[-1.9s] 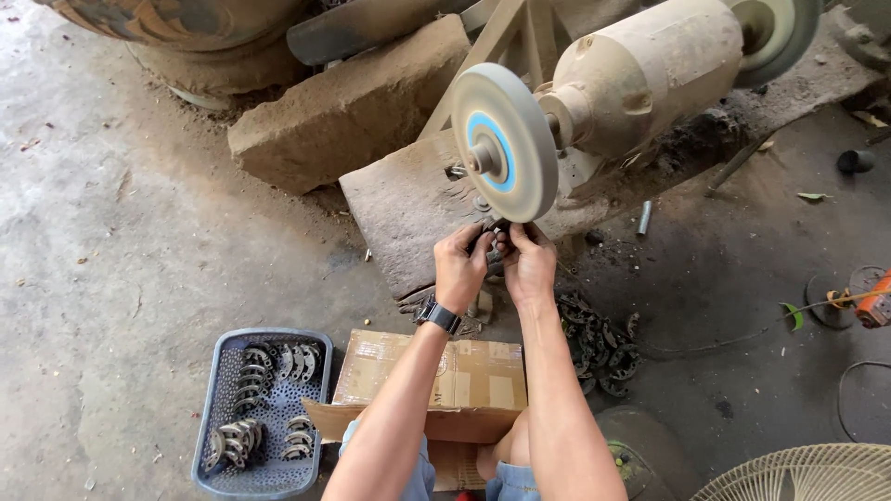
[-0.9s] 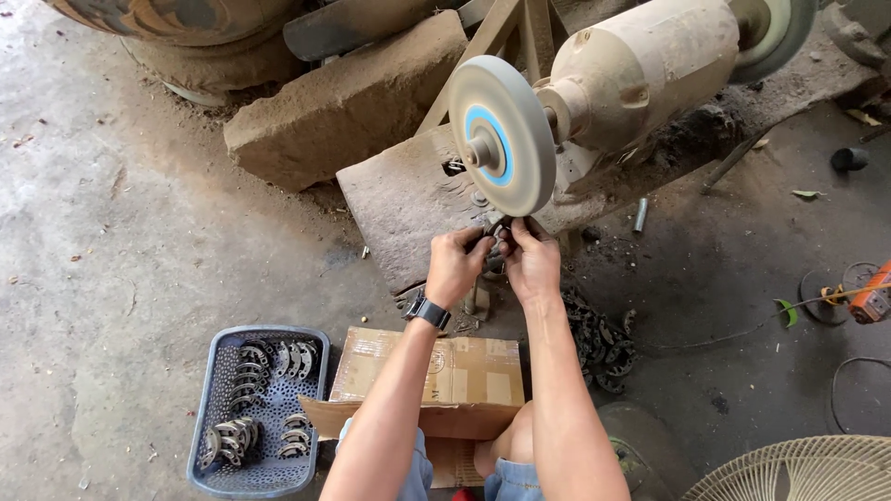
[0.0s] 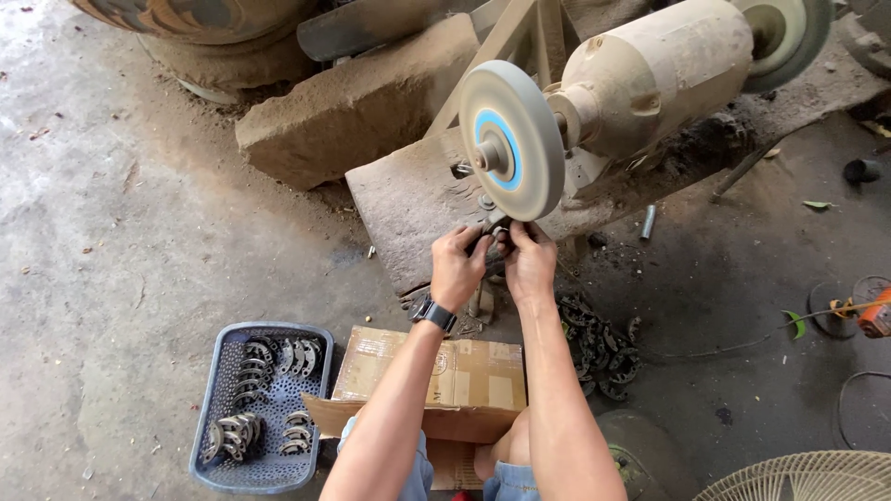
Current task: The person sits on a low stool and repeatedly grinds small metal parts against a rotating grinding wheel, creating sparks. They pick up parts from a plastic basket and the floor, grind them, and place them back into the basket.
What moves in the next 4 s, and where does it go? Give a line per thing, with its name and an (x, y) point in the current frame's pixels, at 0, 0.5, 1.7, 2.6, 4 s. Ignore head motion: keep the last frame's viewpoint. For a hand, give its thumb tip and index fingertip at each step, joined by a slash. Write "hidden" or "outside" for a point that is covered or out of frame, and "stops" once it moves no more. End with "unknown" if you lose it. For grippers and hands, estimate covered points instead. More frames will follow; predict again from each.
left hand: (488, 239)/(484, 227) (478, 238)/(473, 228) (477, 242)/(473, 232) (487, 239)/(483, 229) (470, 233)/(468, 220)

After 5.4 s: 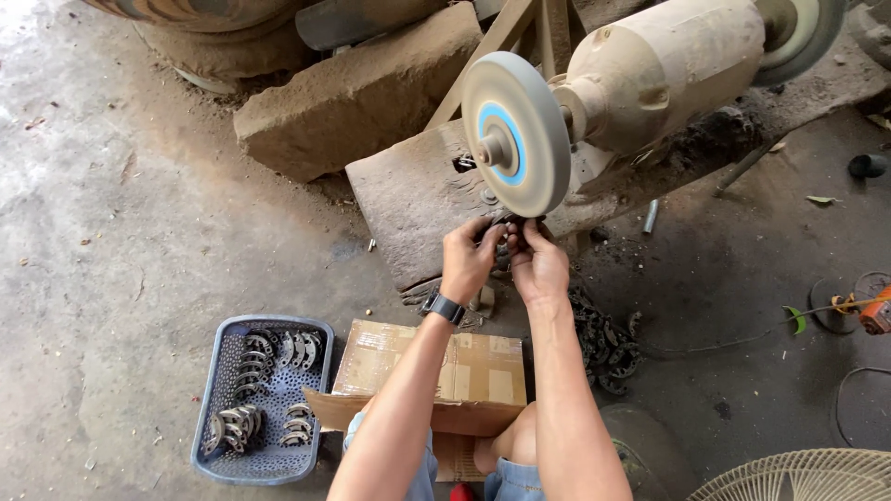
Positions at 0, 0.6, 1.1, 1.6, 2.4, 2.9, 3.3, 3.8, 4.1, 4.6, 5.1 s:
curved metal brake shoe: (510, 220) (514, 222) (517, 219) (520, 218) (510, 221) (527, 214) (509, 214) (506, 215) (521, 213) (496, 212) (491, 209)
left hand: (498, 226)/(496, 221) (508, 221)/(506, 214) (508, 225)/(503, 214) (507, 226)/(505, 216) (497, 228)/(493, 217) (505, 217)/(503, 212) (498, 230)/(494, 227) (483, 233)/(486, 218) (498, 223)/(504, 210) (477, 231)/(479, 222) (475, 232)/(474, 224)
right hand: (532, 219)/(526, 214) (538, 217)/(532, 213) (542, 216)/(534, 211) (539, 221)/(538, 212) (528, 219)/(523, 211) (544, 220)/(531, 215) (532, 214)/(523, 210) (523, 218)/(514, 213) (537, 218)/(527, 212) (513, 214)/(506, 209) (508, 214)/(501, 211)

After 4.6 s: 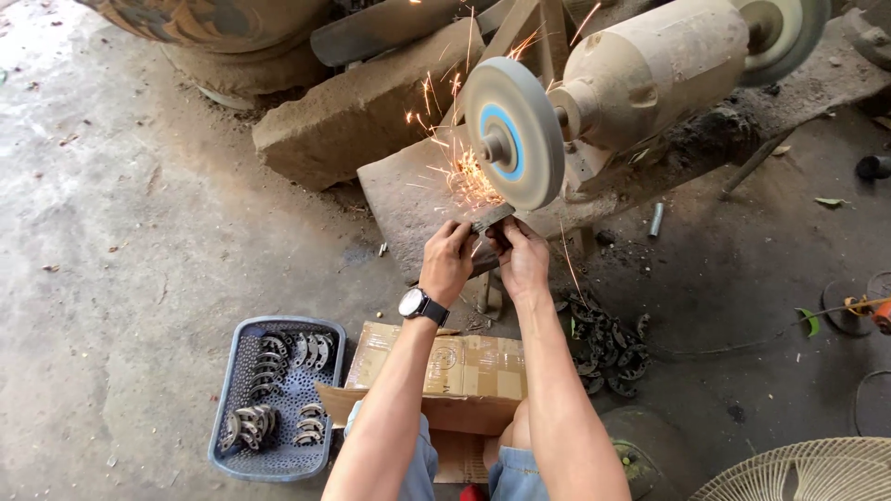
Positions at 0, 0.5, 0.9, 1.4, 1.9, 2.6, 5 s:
curved metal brake shoe: (491, 217) (486, 214) (480, 223) (339, 300) (216, 363) (271, 351) hidden
left hand: (472, 235)/(474, 226) (471, 236)/(470, 229) (471, 249)/(468, 243) (346, 333)/(348, 314) (232, 368)/(229, 365) (283, 348)/(274, 352) (540, 324)/(542, 313)
right hand: (508, 219)/(502, 215) (503, 219)/(497, 217) (495, 218)/(486, 215) (342, 290)/(341, 296) (216, 338)/(213, 328) (230, 322)/(228, 317) unknown

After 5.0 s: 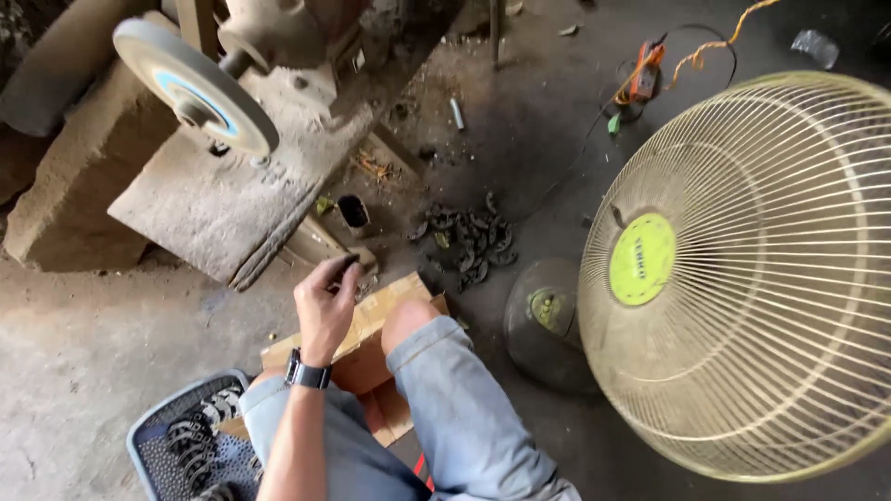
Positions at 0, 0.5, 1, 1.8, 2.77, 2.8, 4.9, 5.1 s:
black power cable: (554, 188) (554, 188) (554, 188) (554, 188) (554, 188) (554, 188) (554, 188) (495, 195)
left hand: (354, 265)/(352, 255) (355, 267)/(354, 256) (353, 266)/(351, 256) (416, 288)/(418, 268) (419, 267)/(421, 251) (420, 265)/(422, 249) (372, 330)/(378, 310) (374, 324)/(375, 301)

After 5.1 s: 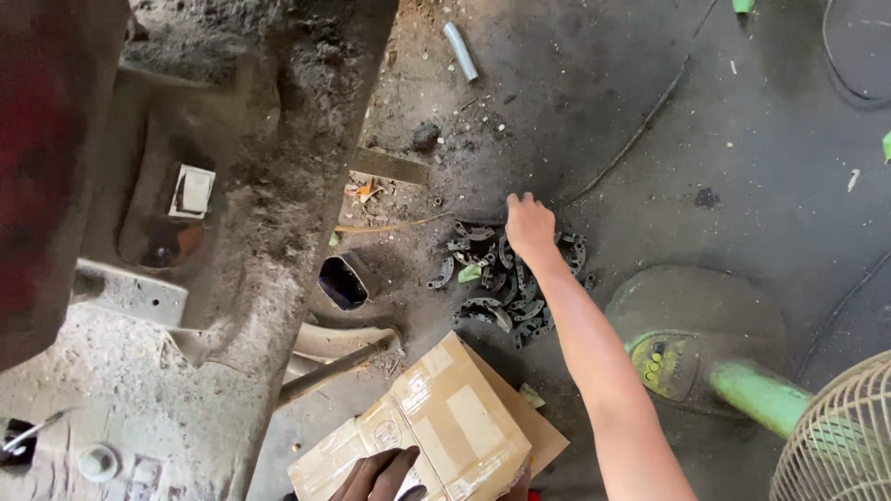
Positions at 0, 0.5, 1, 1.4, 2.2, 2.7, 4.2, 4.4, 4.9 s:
curved metal brake shoe: hidden hidden hidden hidden hidden (428, 302) outside outside outside
black power cable: (536, 210) (553, 97) (572, 137) stops
left hand: (420, 482)/(410, 447) (416, 476)/(406, 441) (389, 463)/(378, 427) (375, 460)/(365, 425) (395, 440)/(387, 406) outside/(354, 467) outside outside outside
right hand: (513, 216)/(513, 201) (497, 106)/(494, 58) (519, 248)/(534, 221) (514, 259)/(524, 244) (494, 229)/(493, 216) (448, 290)/(428, 282) (224, 458)/(216, 437) (214, 475)/(205, 448) (213, 473)/(204, 445)

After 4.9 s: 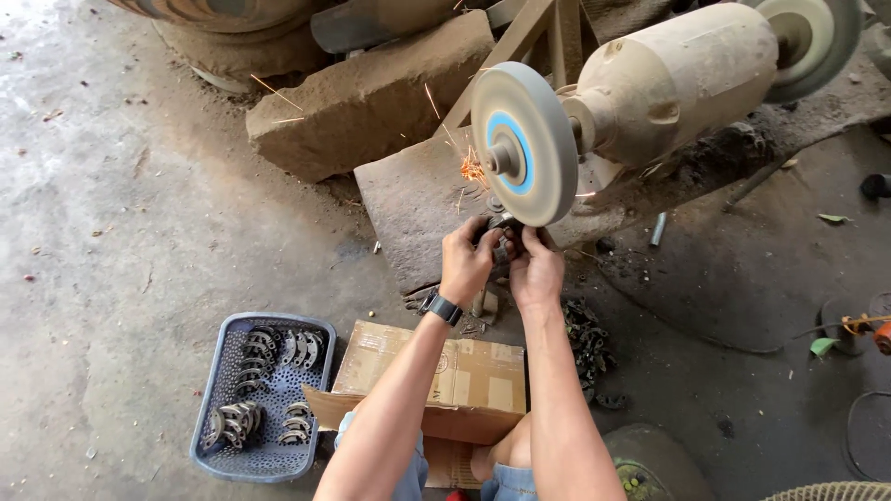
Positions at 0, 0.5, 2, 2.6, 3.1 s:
left hand: (495, 231)/(491, 222) (492, 231)/(486, 220) (471, 235)/(466, 221) (480, 239)/(473, 225) (493, 237)/(488, 222)
right hand: (531, 224)/(529, 212) (528, 227)/(525, 214) (507, 224)/(503, 213) (511, 222)/(509, 215) (524, 224)/(523, 215)

